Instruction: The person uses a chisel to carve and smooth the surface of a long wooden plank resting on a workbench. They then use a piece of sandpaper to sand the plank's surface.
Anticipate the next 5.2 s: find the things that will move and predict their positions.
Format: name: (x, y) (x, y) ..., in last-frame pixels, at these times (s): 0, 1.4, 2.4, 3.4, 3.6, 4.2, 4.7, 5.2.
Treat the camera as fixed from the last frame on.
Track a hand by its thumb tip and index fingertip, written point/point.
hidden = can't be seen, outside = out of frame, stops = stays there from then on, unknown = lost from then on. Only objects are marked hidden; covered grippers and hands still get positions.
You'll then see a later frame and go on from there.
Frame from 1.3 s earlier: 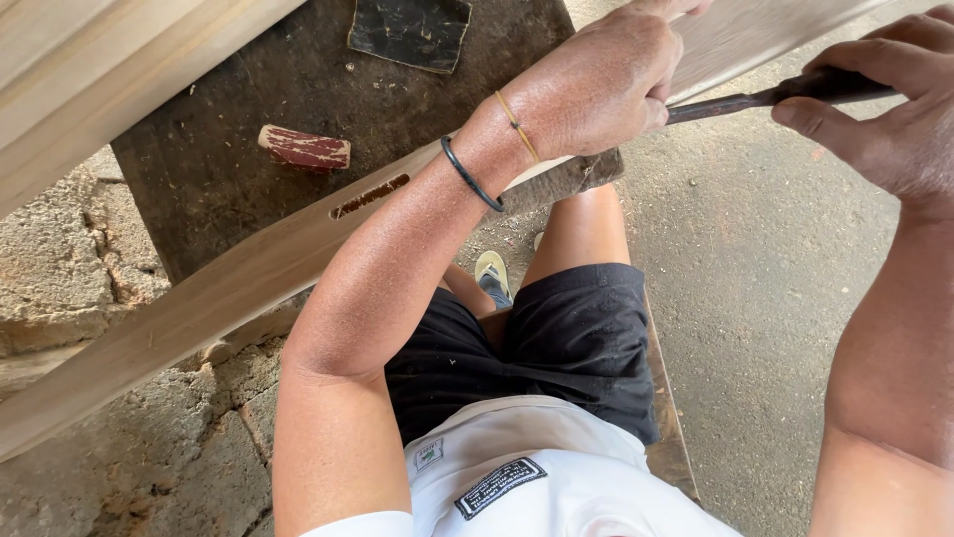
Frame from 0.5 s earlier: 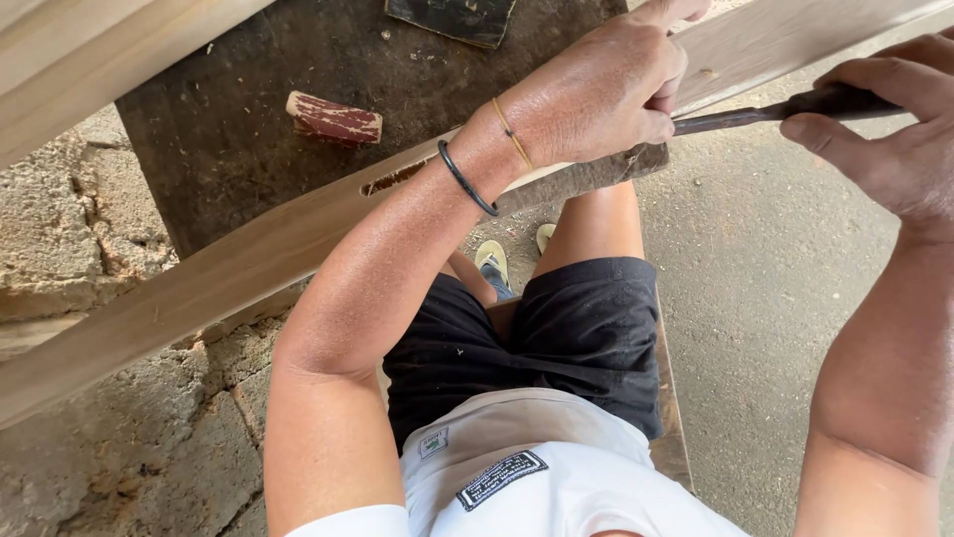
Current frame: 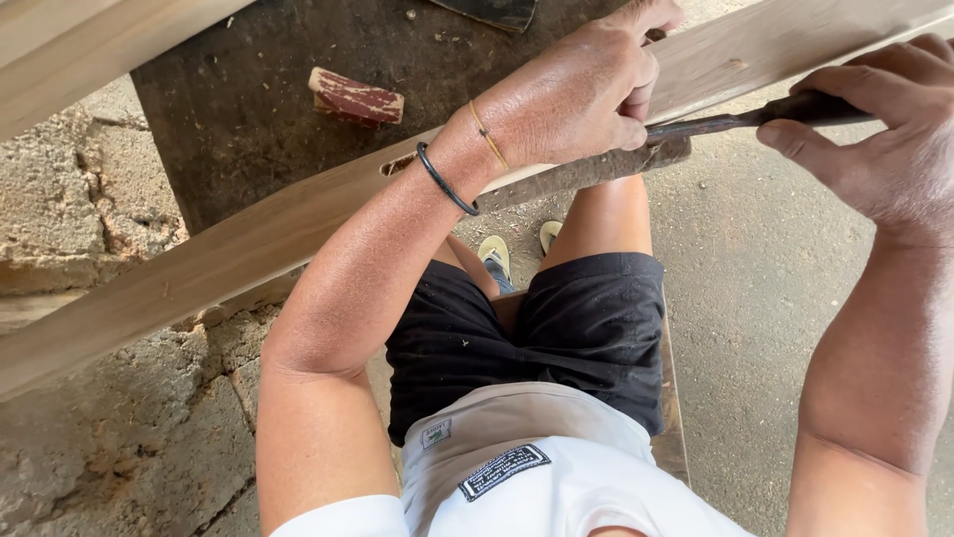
blue-handled chisel: (753, 118) (905, 85) (859, 87) (790, 112) (878, 84) (884, 72) (870, 75) outside
long slotted wooden plank: (391, 182) (435, 167) (465, 152) (489, 108) (462, 111) (458, 137) (446, 136) (417, 171)
left hand: (631, 137)/(619, 135) (775, 91)/(784, 62) (740, 107)/(742, 77) (703, 129)/(739, 62) (797, 82)/(780, 55) (749, 88)/(762, 35) (762, 102)/(758, 58) (657, 126)/(665, 37)
right hand: (760, 122)/(802, 84) (918, 88)/outside (856, 90)/(903, 63) (788, 108)/(838, 89) (893, 87)/(934, 66) (899, 72)/(940, 55) (879, 80)/(911, 55) outside

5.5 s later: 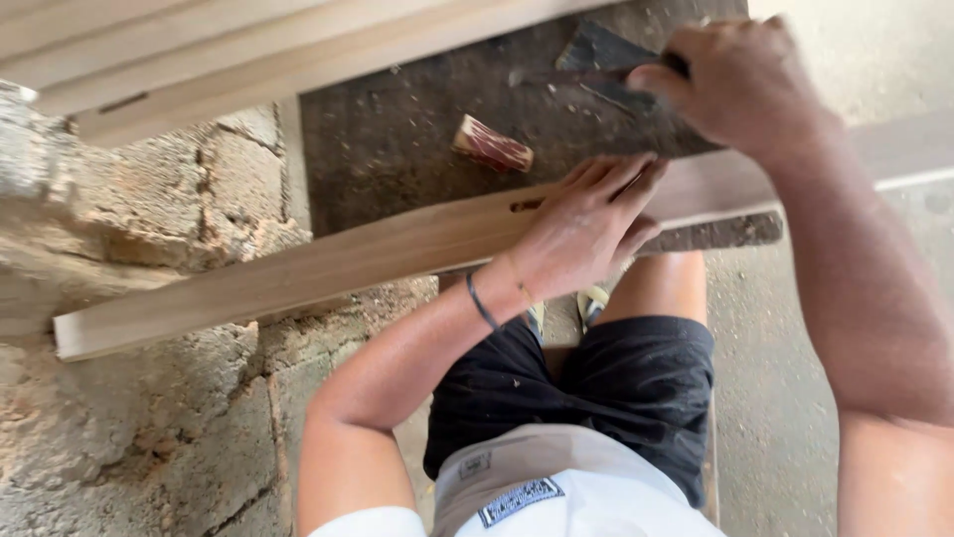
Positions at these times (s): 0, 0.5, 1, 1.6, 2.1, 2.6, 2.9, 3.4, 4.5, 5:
blue-handled chisel: (623, 75) (581, 86) stops
folded red sandpaper: (493, 145) (472, 138) (709, 207) (679, 259) (677, 287) (670, 326) (653, 324) (841, 205) (943, 230) (825, 224)
long slotted wooden plank: (529, 219) (527, 232) (492, 317) (492, 317) (492, 317) (492, 317) (492, 317) (587, 238) (591, 261) (605, 253)
left hand: (662, 227)/(663, 164) (534, 255)/(524, 188) (581, 242)/(580, 192) (639, 260)/(642, 248) (639, 272)/(639, 273) (637, 311)/(653, 292) (643, 347)/(667, 326) (573, 272)/(581, 183) (570, 286)/(589, 209) (580, 278)/(589, 198)
right hand: (627, 74)/(683, 77) (466, 155)/(483, 123) (703, 176)/(699, 173) (698, 272)/(693, 228) (723, 302)/(671, 260) (757, 334)/(663, 304) (666, 331)/(634, 306) (817, 218)/(821, 191) (920, 232)/(917, 239) (816, 231)/(797, 240)

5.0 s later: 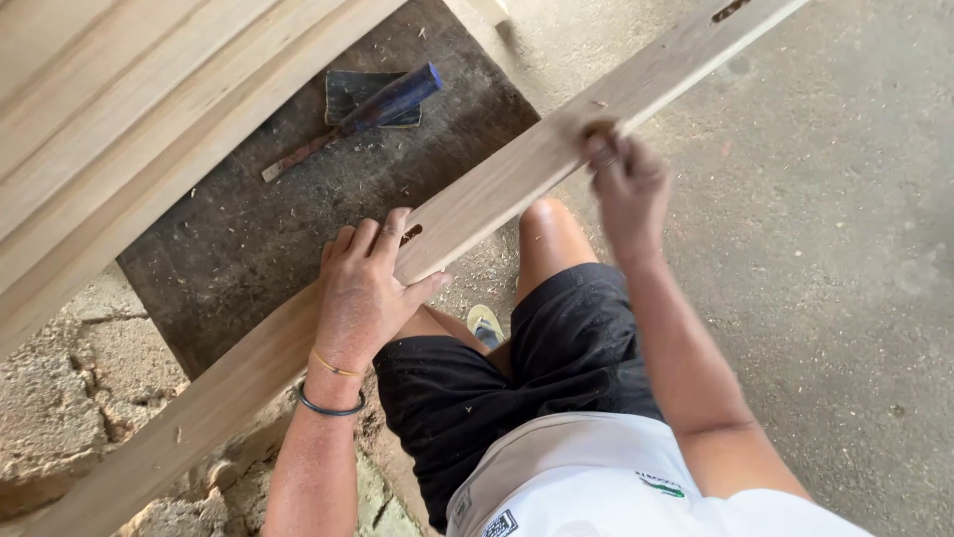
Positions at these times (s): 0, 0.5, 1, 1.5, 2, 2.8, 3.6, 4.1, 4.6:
folded red sandpaper: (599, 131) (637, 102) (581, 139) (671, 76) (617, 119) (529, 188) (532, 191) (578, 230) (557, 267)
long slotted wooden plank: (417, 251) (415, 247) (415, 247) (422, 246) (423, 247) (408, 249) (403, 255) (362, 301) (362, 301)
left hand: (443, 279)/(404, 210) (449, 281)/(402, 214) (448, 280)/(404, 211) (449, 278)/(405, 214) (449, 279)/(405, 213) (441, 280)/(401, 210) (440, 283)/(399, 216) (484, 264)/(476, 215) (538, 253)/(528, 245)
right hand: (597, 140)/(592, 154) (633, 110)/(617, 126) (578, 151)/(575, 175) (679, 79)/(657, 113) (789, 8)/(775, 10) (519, 208)/(522, 193) (533, 189)/(515, 188) (584, 224)/(580, 264) (560, 241)/(531, 286)

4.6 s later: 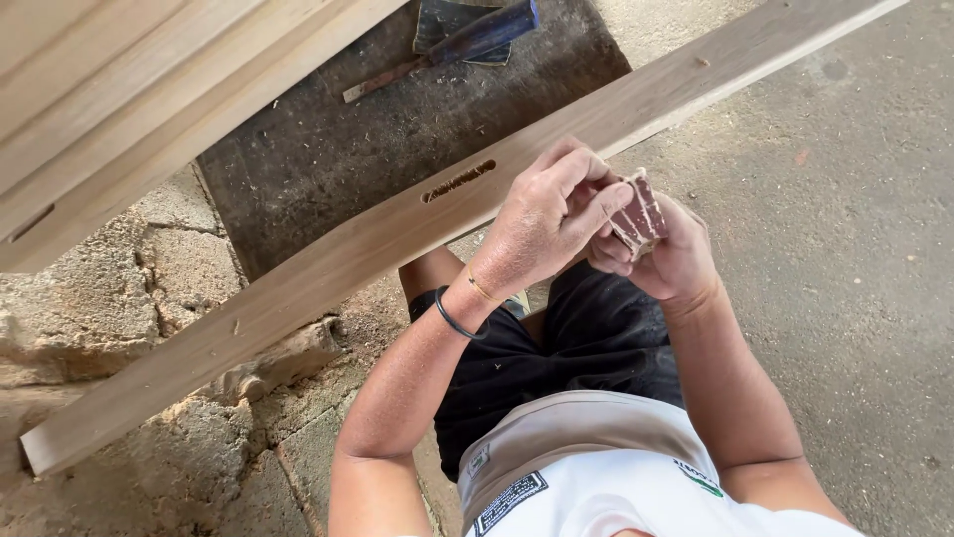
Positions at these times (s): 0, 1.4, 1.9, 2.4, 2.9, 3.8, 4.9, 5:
folded red sandpaper: (637, 213) (748, 39) outside (680, 72) hidden hidden (656, 78) (744, 9)
long slotted wooden plank: (462, 197) (532, 144) (596, 78) (602, 72) (602, 75) (608, 62) (567, 92) (567, 88)
left hand: (624, 192)/(613, 184) (544, 202)/(510, 119) (599, 146)/(564, 61) (597, 147)/(567, 58) (595, 144)/(567, 60) (599, 136)/(570, 51) (545, 181)/(513, 96) (545, 178)/(513, 89)
right hand: (642, 191)/(603, 232) (749, 45)/(731, 81) (775, 1)/(747, 35) (679, 79)/(670, 111) outside/(768, 30) outside/(804, 7) (656, 65)/(654, 82) (732, 13)/(749, 47)

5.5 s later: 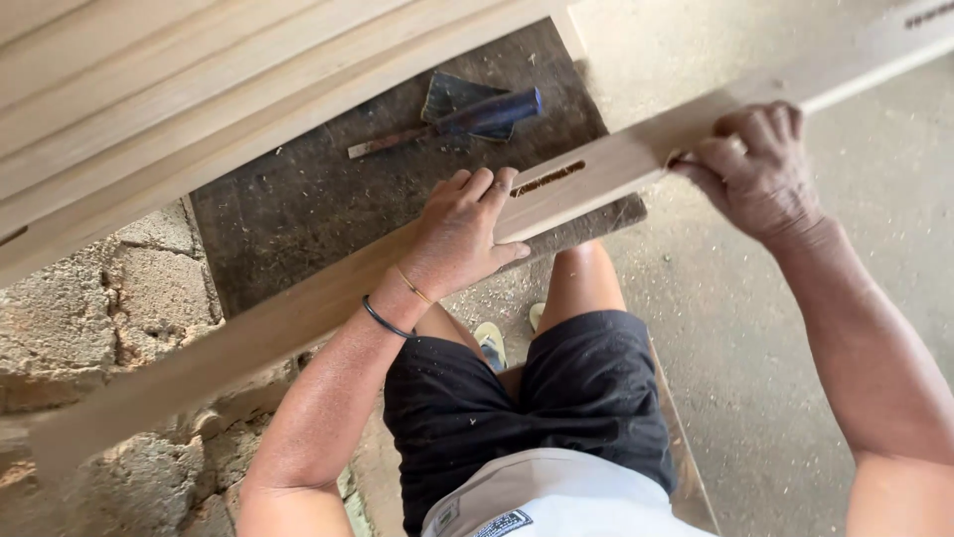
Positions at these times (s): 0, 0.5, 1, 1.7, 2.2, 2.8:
folded red sandpaper: (683, 157) (573, 212) (537, 220) (599, 202) (601, 204) (544, 221)
long slotted wooden plank: (552, 192) (524, 205) (512, 204) (524, 203) stops
left hand: (525, 257)/(511, 177) (494, 258)/(487, 177) stops
right hand: (677, 163)/(704, 145) (561, 217)/(569, 214) (531, 226)/(544, 214) (600, 215)/(601, 196) (597, 213)/(602, 198) (540, 226)/(566, 219)

